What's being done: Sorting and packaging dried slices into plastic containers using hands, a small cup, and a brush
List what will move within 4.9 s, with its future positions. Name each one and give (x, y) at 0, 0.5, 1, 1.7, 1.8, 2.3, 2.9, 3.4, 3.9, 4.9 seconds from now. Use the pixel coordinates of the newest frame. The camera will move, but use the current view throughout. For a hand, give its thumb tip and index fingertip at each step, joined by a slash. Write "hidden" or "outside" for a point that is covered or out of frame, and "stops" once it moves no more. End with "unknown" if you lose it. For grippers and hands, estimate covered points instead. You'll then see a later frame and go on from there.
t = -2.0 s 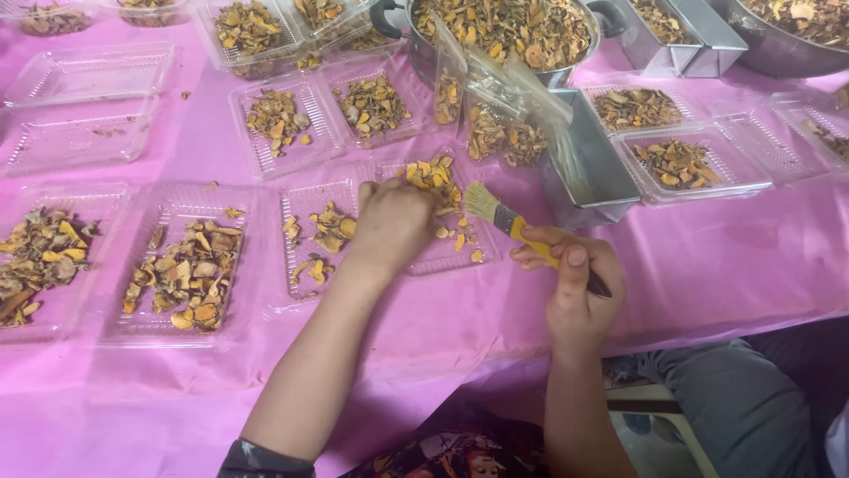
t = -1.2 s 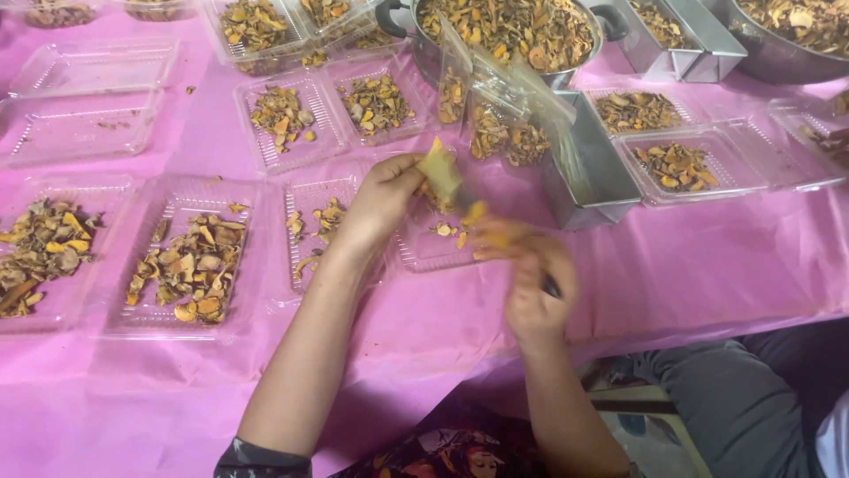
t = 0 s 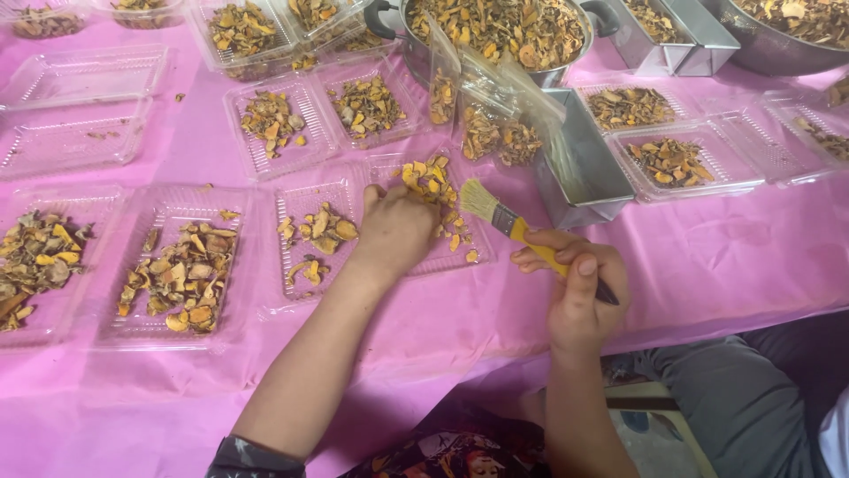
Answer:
yellow-handled brush: (527, 236) (504, 227) (523, 239) (497, 237) (493, 222) (486, 241) (503, 237) (476, 230) (518, 229) (494, 242)
left hand: (429, 228)/(430, 227) (423, 206)/(426, 198) (392, 205)/(399, 188) (420, 188)/(419, 191) (425, 186)/(424, 190) (349, 195)/(349, 199) (412, 201)/(409, 200) (420, 190)/(432, 176) (419, 212)/(423, 197) (415, 191)/(423, 176)
right hand: (595, 260)/(566, 264) (561, 258)/(534, 258) (581, 251)/(553, 260) (542, 249)/(516, 259) (540, 250)/(512, 253) (529, 250)/(506, 259) (555, 246)/(530, 256) (503, 264)/(481, 270) (561, 251)/(538, 257) (533, 262)/(510, 269)

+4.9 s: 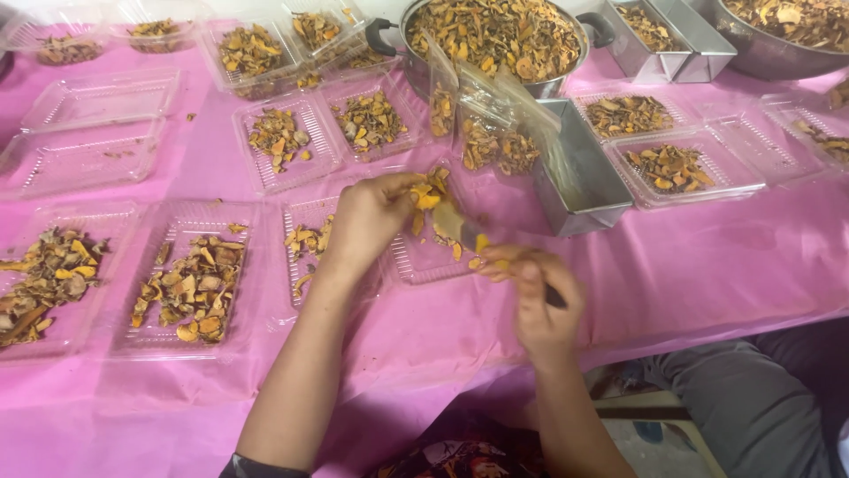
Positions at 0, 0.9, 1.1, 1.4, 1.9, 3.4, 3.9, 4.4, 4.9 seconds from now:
yellow-handled brush: (491, 248) (502, 238) (505, 241) (498, 241) (479, 244) (478, 233) (492, 241) (494, 252) (514, 244)
oblong yellow dried slice: hidden hidden hidden hidden hidden (403, 275) (403, 275) (422, 194) hidden
left hand: (415, 200)/(422, 185) (411, 216)/(413, 222) (412, 224)/(392, 225) (416, 218)/(407, 225) (384, 205)/(384, 206) (405, 189)/(405, 148) (395, 265)/(410, 248) (416, 202)/(422, 194) (388, 217)/(393, 205)
right hand: (529, 267)/(507, 274) (546, 258)/(525, 268) (551, 261)/(527, 269) (544, 263)/(521, 271) (495, 251)/(476, 266) (519, 261)/(495, 264) (533, 258)/(511, 267) (552, 276)/(521, 279) (572, 265)/(544, 270)

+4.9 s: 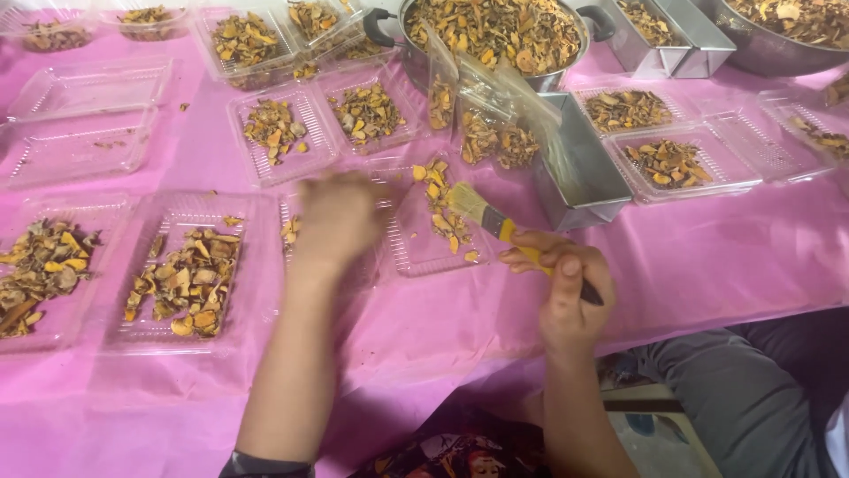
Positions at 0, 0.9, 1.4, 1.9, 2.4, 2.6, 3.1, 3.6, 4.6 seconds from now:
yellow-handled brush: (517, 239) (474, 225) (512, 234) (515, 232) (480, 240) (520, 229) (514, 232) (476, 239) (484, 246)
left hand: (390, 211)/(395, 200) (430, 187)/(438, 174) (438, 228)/(445, 223) (439, 207)/(448, 201) (391, 172)/(390, 131) (360, 212)/(379, 199) (437, 237)/(444, 238) (415, 190)/(424, 173) (410, 203)/(415, 205)
right hand: (576, 260)/(547, 266) (502, 247)/(482, 261) (561, 247)/(535, 258) (570, 250)/(542, 259) (511, 245)/(491, 257) (573, 245)/(545, 252) (565, 248)/(540, 258) (504, 256)/(486, 268) (527, 265)/(505, 272)

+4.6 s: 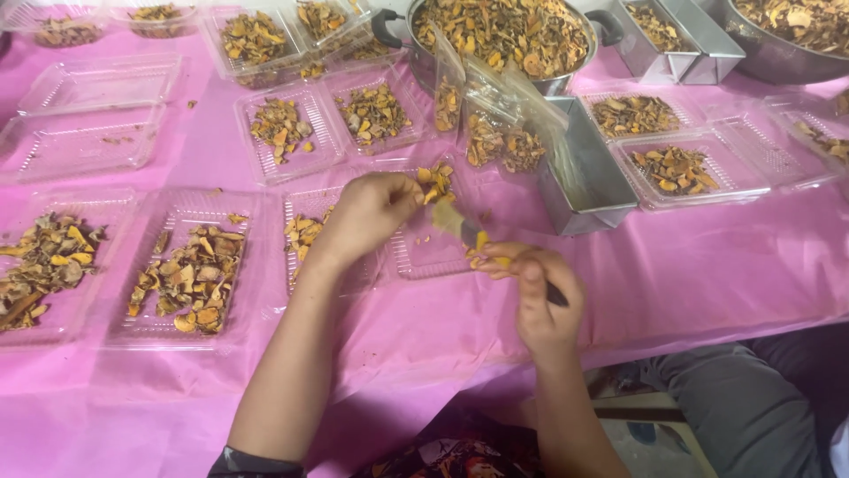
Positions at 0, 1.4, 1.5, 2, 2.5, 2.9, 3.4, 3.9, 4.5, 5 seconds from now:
yellow-handled brush: (491, 247) (486, 254) (506, 252) (527, 246) (521, 233) (535, 239) (523, 243) (484, 225) (485, 232) (527, 236)
yellow dried slice: hidden hidden hidden hidden hidden hidden hidden (429, 172) (433, 192) hidden
left hand: (417, 203)/(421, 205) (425, 192)/(435, 182) (387, 207)/(385, 202) (448, 178)/(440, 189) (438, 198)/(448, 193) (373, 216)/(340, 221) (431, 171)/(434, 178) (429, 179)/(442, 166) (429, 198)/(443, 171) (372, 218)/(382, 193)
right hand: (533, 267)/(511, 274) (537, 271)/(511, 279) (557, 270)/(530, 277) (582, 264)/(557, 272) (570, 260)/(538, 264) (590, 261)/(554, 266) (569, 261)/(541, 269) (505, 259)/(489, 269) (502, 246)/(487, 257) (570, 245)/(535, 263)

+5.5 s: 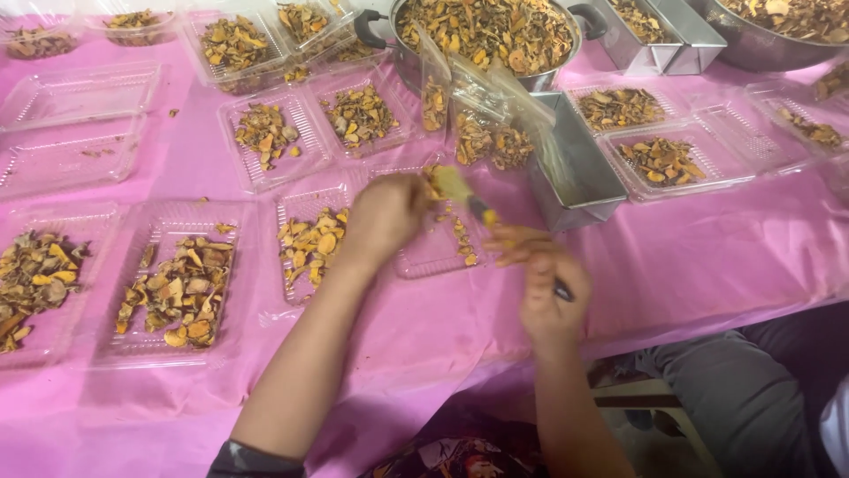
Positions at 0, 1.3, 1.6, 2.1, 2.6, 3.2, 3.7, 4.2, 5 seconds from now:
yellow-handled brush: (497, 226) (507, 243) (466, 228) (497, 230) (500, 243) (484, 241) (507, 241) (498, 245) (515, 241)
left hand: (424, 199)/(424, 201) (422, 182)/(422, 185) (417, 185)/(429, 174) (360, 201)/(361, 203) (432, 216)/(432, 216) (411, 190)/(415, 153) (342, 205)/(349, 196) (435, 219)/(435, 212) (444, 236)/(431, 221)
right hand: (542, 253)/(507, 263) (544, 259)/(518, 273) (497, 248)/(472, 257) (534, 250)/(505, 263) (537, 258)/(510, 272) (518, 260)/(489, 274) (551, 251)/(518, 266) (538, 268)/(508, 280) (566, 258)/(533, 270)

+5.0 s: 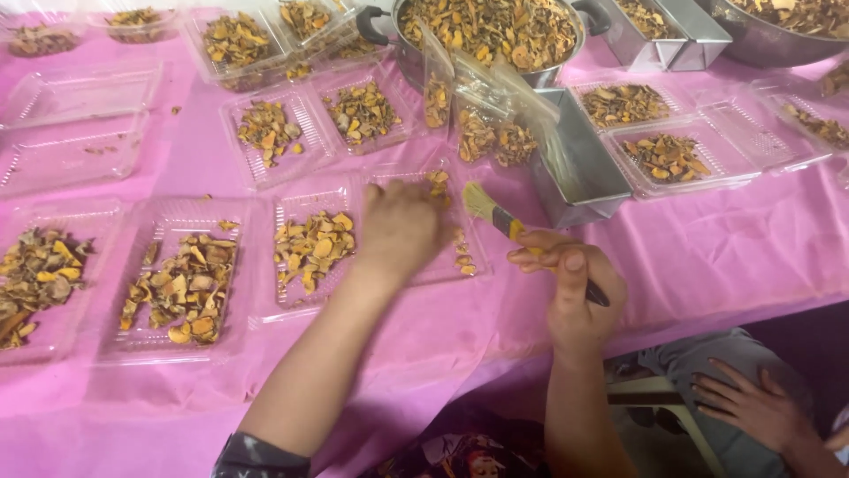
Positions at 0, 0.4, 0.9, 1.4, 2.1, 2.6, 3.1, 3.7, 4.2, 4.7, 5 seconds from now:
yellow-handled brush: (525, 238) (522, 238) (501, 249) (518, 248) (534, 241) (514, 243) (542, 246) (528, 248) (507, 243) (518, 249) (517, 252)
left hand: (452, 233)/(439, 217) (449, 222)/(449, 223) (417, 190)/(421, 182) (470, 245)/(453, 219) (461, 216)/(467, 204) (442, 180)/(447, 171) (332, 225)/(333, 226) (436, 194)/(435, 205) (431, 196)/(443, 192) (403, 205)/(399, 202) (442, 200)/(442, 200)
right hand: (578, 255)/(543, 266) (570, 260)/(534, 272) (537, 262)/(510, 281) (566, 263)/(533, 276) (592, 277)/(550, 281) (558, 268)/(522, 278) (596, 270)/(560, 280) (575, 263)/(545, 279) (558, 275)/(524, 279) (574, 273)/(543, 281) (573, 271)/(544, 283)

